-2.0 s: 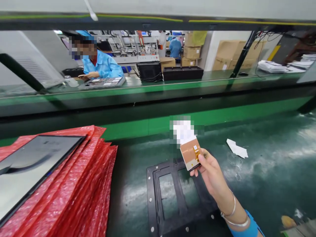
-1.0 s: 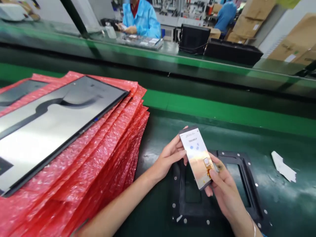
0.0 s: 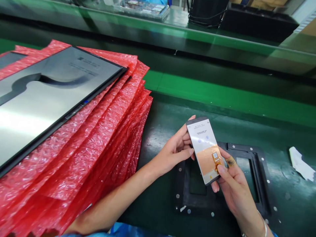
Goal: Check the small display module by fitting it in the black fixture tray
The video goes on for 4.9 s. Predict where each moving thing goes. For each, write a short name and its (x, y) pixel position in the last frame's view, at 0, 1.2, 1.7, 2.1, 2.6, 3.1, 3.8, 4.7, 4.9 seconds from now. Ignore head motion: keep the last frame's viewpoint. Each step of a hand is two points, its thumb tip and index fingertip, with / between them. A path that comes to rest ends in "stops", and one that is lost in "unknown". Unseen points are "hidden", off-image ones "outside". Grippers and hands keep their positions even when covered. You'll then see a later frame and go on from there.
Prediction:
small white and copper display module: (205, 150) (206, 149) (204, 150) (203, 149) (205, 151) (206, 151) (206, 150) (207, 154) (208, 157)
left hand: (199, 151)/(195, 118) (197, 154)/(196, 117) (190, 140)/(197, 120) (186, 133)/(191, 135) (187, 128)/(182, 138) (188, 129)/(183, 140) (189, 131)/(182, 140) (191, 144)/(181, 156) (192, 144)/(182, 155)
right hand: (218, 165)/(216, 151) (218, 165)/(216, 151) (215, 166)/(211, 159) (215, 167)/(212, 161) (223, 173)/(222, 170) (222, 173)/(223, 169) (226, 172)/(226, 168) (223, 166)/(223, 163) (228, 164)/(225, 161)

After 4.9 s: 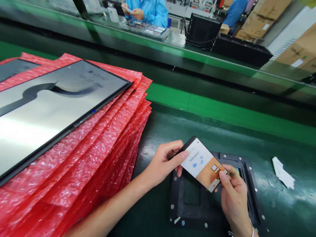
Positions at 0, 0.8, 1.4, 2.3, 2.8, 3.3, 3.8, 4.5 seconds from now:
small white and copper display module: (203, 165) (219, 184) (219, 188) (219, 188) (220, 190) (219, 190) (223, 188) (212, 165)
left hand: (190, 152)/(180, 163) (193, 169)/(185, 178) (192, 171)/(180, 180) (192, 171)/(183, 184) (197, 174)/(190, 192) (195, 175)/(187, 190) (194, 170)/(191, 182) (194, 154)/(201, 139)
right hand: (221, 172)/(219, 170) (241, 173)/(236, 173) (241, 175)/(237, 180) (241, 174)/(236, 179) (242, 175)/(237, 180) (242, 176)/(236, 180) (249, 191)/(243, 193) (227, 167)/(220, 166)

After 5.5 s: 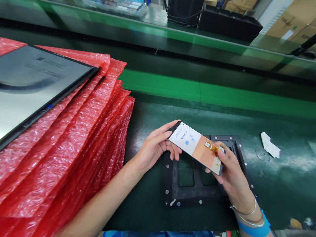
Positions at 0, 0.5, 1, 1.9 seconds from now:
small white and copper display module: (196, 145) (197, 145) (196, 144) (179, 117)
left hand: (172, 132)/(178, 123) (176, 132)/(179, 127) (172, 128)/(172, 134) (165, 127)/(156, 119)
right hand: (216, 150)/(213, 146) (218, 151)/(217, 148) (212, 153)/(216, 147) (233, 147)/(211, 134)

